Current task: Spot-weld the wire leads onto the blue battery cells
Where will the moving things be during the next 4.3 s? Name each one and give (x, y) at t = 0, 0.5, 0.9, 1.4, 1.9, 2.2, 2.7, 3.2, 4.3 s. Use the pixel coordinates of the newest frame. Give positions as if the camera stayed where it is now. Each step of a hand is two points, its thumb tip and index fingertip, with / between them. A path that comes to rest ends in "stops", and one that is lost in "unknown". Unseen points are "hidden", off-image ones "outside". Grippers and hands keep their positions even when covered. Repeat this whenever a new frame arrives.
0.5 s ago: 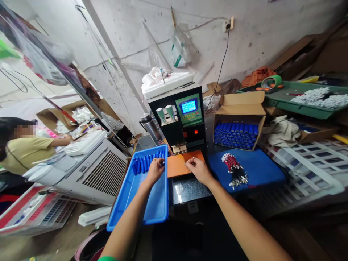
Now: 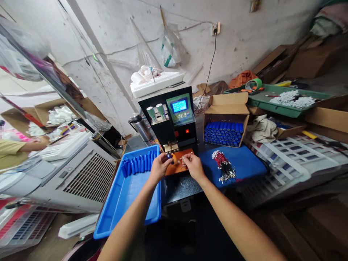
blue battery cell: (169, 156) (175, 157) (174, 157) (173, 156) (173, 156) (173, 156) (175, 157) stops
thin wire lead with metal tab: (182, 159) (183, 156) (180, 153) (178, 152) (178, 152) (178, 152) (181, 156) stops
left hand: (173, 159)/(171, 156) (179, 159)/(178, 157) (178, 159)/(179, 154) (178, 159)/(178, 152) (178, 159)/(178, 152) (179, 159)/(179, 152) (179, 158)/(179, 156) (171, 159)/(173, 157) (177, 166)/(179, 160)
right hand: (182, 156)/(183, 159) (182, 153)/(183, 156) (179, 151)/(178, 154) (176, 151)/(176, 154) (176, 152)/(177, 154) (177, 152)/(177, 154) (179, 157)/(183, 161) (181, 155)/(185, 159) (182, 155)/(184, 158)

